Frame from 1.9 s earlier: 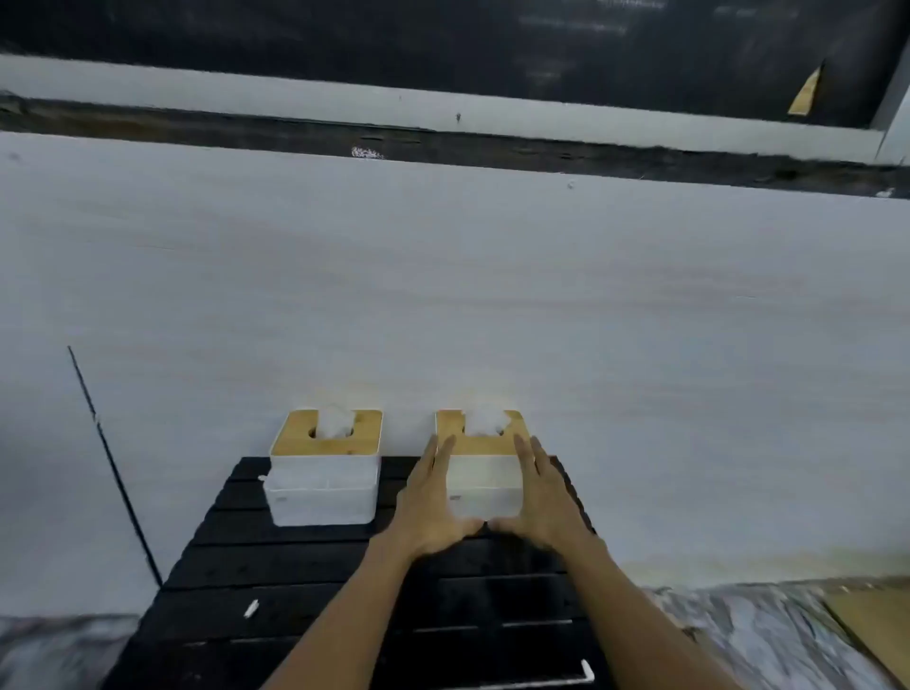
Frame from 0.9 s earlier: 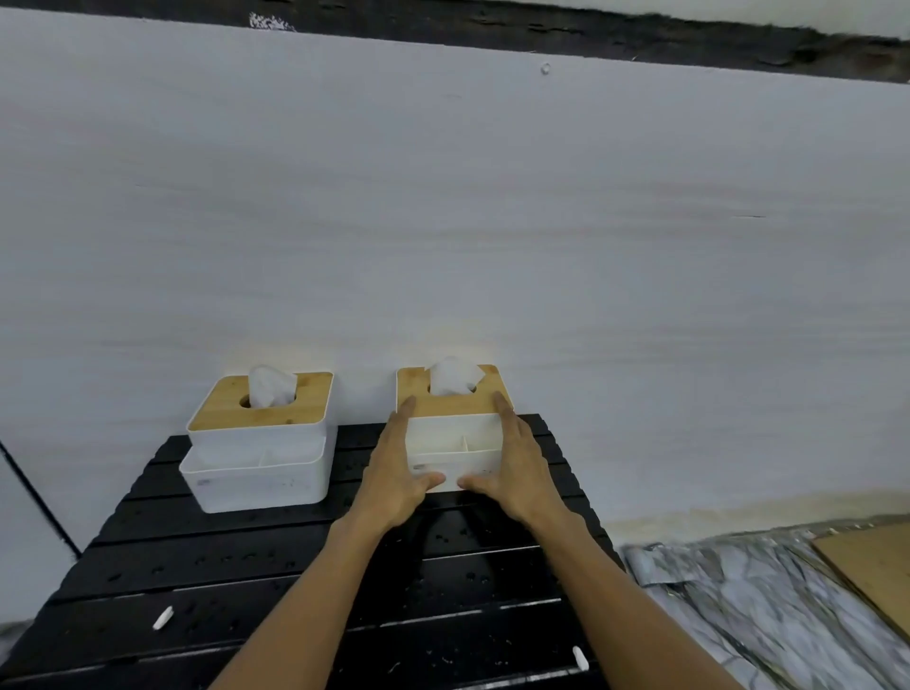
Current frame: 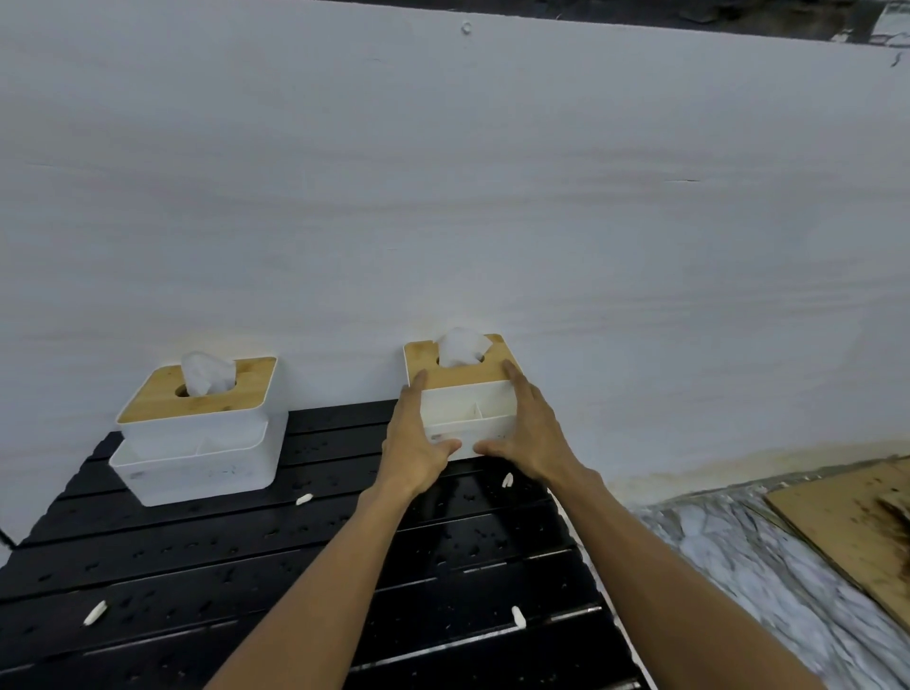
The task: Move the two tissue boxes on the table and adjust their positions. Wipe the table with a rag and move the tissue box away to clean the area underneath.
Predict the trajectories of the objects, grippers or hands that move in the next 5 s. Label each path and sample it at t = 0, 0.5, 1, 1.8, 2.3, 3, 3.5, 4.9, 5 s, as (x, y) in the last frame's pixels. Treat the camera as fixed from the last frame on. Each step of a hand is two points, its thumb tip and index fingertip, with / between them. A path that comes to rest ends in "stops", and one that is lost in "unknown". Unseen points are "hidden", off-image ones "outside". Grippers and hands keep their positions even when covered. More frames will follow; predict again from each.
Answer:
white tissue box with wooden lid: (200, 428) (200, 428) (200, 428) (197, 427) (293, 406) (318, 411) stops
left hand: (459, 445)/(422, 376) (462, 448)/(418, 366) (202, 433)/(140, 366) (189, 483)/(142, 413) (288, 467)/(237, 394) (314, 466)/(265, 401) (314, 472)/(262, 392) outside outside
right hand: (474, 452)/(509, 367) (469, 457)/(512, 363) (264, 470)/(319, 363) (201, 489)/(250, 388) (302, 468)/(348, 372) (324, 470)/(369, 380) (327, 475)/(371, 378) outside outside

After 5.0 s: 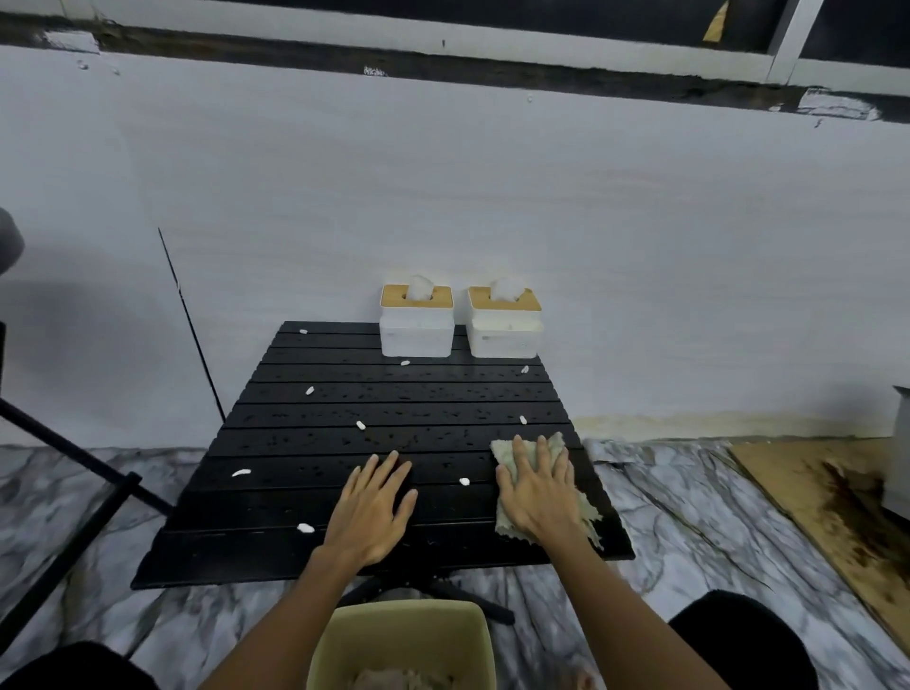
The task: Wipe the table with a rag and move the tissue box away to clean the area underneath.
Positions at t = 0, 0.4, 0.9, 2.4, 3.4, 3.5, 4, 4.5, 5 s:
pale green rag: (542, 487) (567, 493) (503, 446) (528, 417) (532, 381) (524, 378) (485, 395) (468, 387) (495, 387)
left hand: (412, 496)/(405, 461) (418, 475)/(411, 446) (424, 450)/(415, 426) (422, 406)/(407, 389) (423, 404)/(407, 386) (423, 405)/(407, 385) (416, 401)/(405, 383) stops
right hand: (503, 469)/(522, 440) (544, 471)/(567, 450) (480, 437)/(485, 414) (517, 399)/(522, 388) (534, 371)/(533, 372) (519, 376)/(525, 371) (475, 386)/(473, 379) (442, 375)/(446, 367) (483, 369)/(491, 372)

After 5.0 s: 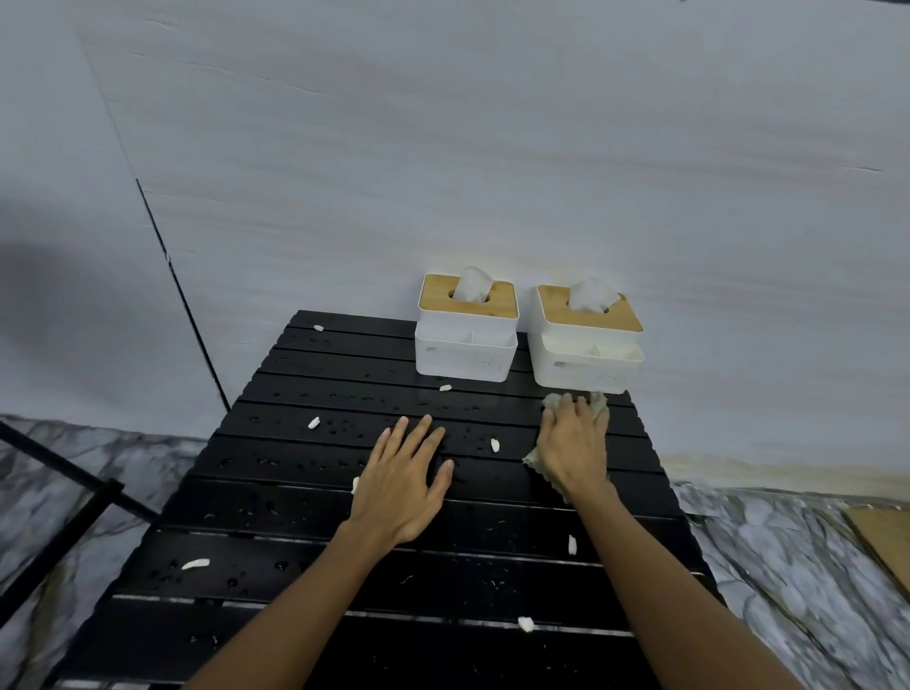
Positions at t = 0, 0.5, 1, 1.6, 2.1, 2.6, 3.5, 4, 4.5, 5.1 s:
pale green rag: (567, 435) (478, 432) (482, 407) (445, 432) (420, 435) (533, 452) (611, 505) (575, 492) (536, 436) (552, 440)
left hand: (449, 465)/(440, 427) (421, 462)/(414, 437) (407, 462)/(405, 434) (390, 466)/(389, 449) (375, 471)/(371, 429) (383, 479)/(383, 443) (385, 488)/(383, 452) (398, 472)/(394, 440) (428, 404)/(429, 347) (518, 393)/(530, 344)
right hand: (554, 411)/(561, 410) (461, 422)/(453, 408) (463, 408)/(478, 398) (424, 415)/(413, 414) (411, 446)/(396, 425) (511, 443)/(498, 426) (594, 515)/(585, 488) (575, 481)/(563, 487) (515, 426)/(520, 411) (533, 446)/(538, 416)

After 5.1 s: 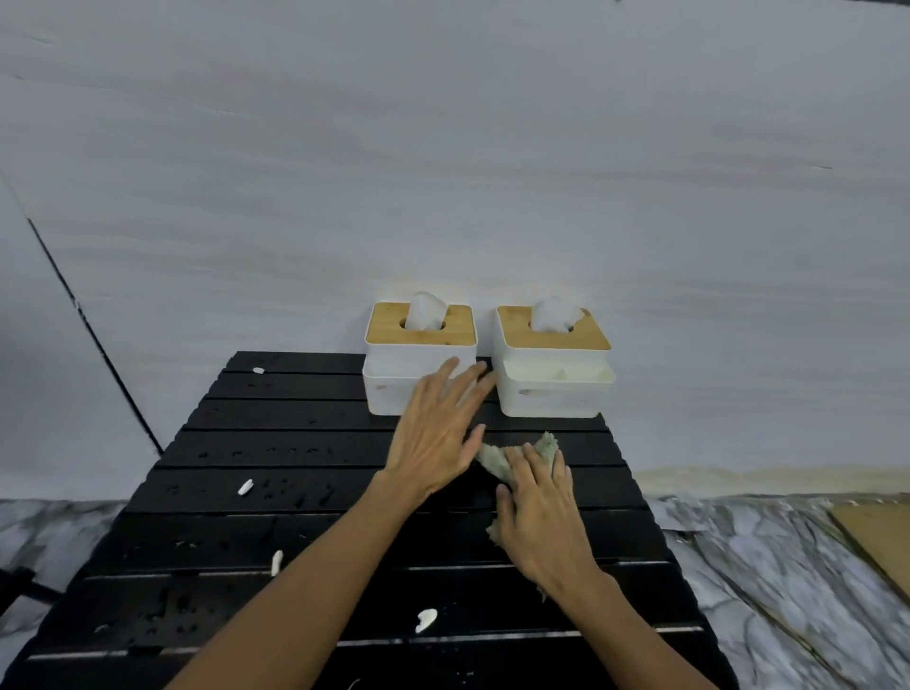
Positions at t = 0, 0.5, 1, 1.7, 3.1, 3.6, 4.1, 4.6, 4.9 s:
cream tissue box with chipped wooden lid: (552, 360) (552, 360) (562, 348) (559, 241) (568, 357) (555, 363) stops
pale green rag: (523, 479) (561, 485) (596, 490) (539, 361) (568, 505) (567, 503) (546, 481) (479, 459) (471, 449)
left hand: (481, 430)/(489, 375) (506, 419)/(540, 374) (518, 394)/(559, 361) (514, 293)/(545, 246) (523, 403)/(553, 373) (519, 410)/(543, 377) (493, 408)/(501, 361) (391, 402)/(389, 347) (380, 393)/(384, 368)
right hand: (502, 489)/(506, 453) (551, 496)/(545, 462) (588, 482)/(586, 460) (528, 379)/(535, 369) (561, 526)/(545, 485) (560, 525)/(544, 484) (522, 487)/(523, 453) (455, 463)/(461, 432) (448, 451)/(455, 430)

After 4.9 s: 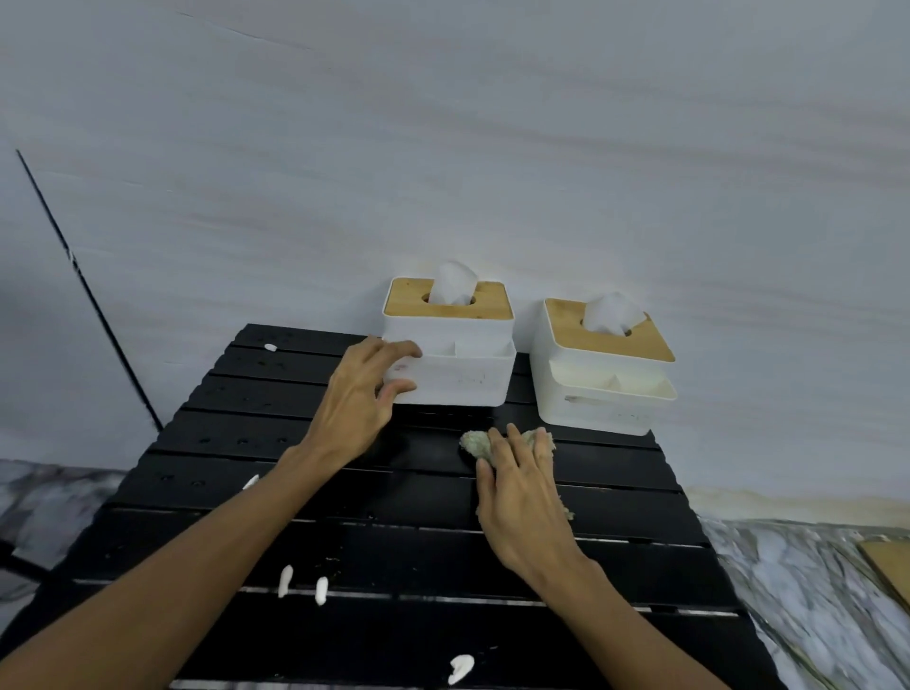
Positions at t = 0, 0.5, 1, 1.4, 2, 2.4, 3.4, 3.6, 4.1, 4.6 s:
white tissue box with wooden lid: (448, 340) (399, 267) (390, 271) (399, 271) (420, 289) (441, 332) (459, 349) stops
pale green rag: (509, 460) (489, 381) (403, 368) (458, 391) (373, 446) (462, 508) (463, 506) (457, 491) (331, 424) (321, 375)
left hand: (410, 386)/(417, 359) (355, 317)/(350, 287) (343, 322)/(338, 294) (351, 324)/(344, 294) (373, 343)/(370, 315) (400, 380)/(401, 356) (415, 391)/(408, 343) (334, 357)/(321, 316) (224, 418)/(220, 383) (210, 440)/(205, 396)
right hand: (485, 460)/(489, 434) (464, 399)/(480, 383) (387, 383)/(384, 367) (469, 418)/(455, 390) (385, 464)/(365, 438) (485, 529)/(455, 499) (482, 530)/(452, 500) (467, 515)/(447, 475) (319, 438)/(329, 416) (323, 382)/(324, 376)

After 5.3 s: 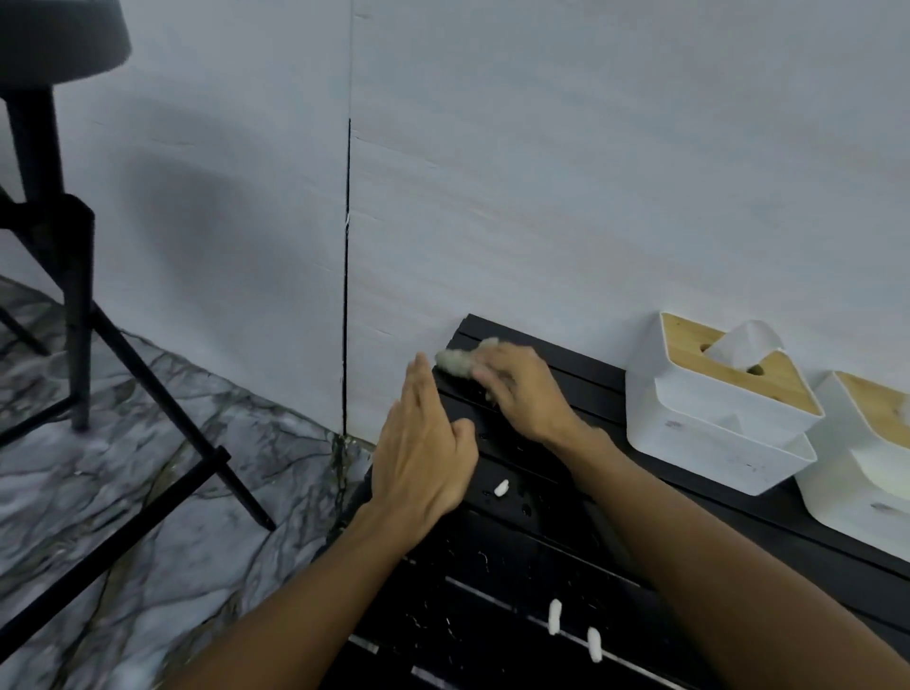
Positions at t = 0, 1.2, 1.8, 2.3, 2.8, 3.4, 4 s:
pale green rag: (471, 363) (463, 356) (565, 421) (556, 514) (428, 430) (550, 492) (518, 648)
left hand: (458, 417)/(421, 350) (409, 466)/(399, 379) (401, 496)/(419, 419) (409, 529)/(396, 451) (363, 524)/(347, 433) (388, 559)/(401, 454) (436, 666)/(431, 552)
right hand: (478, 369)/(467, 370) (463, 370)/(449, 356) (567, 423)/(552, 409) (578, 506)/(546, 483) (429, 458)/(411, 439) (553, 506)/(522, 465) outside/(500, 612)

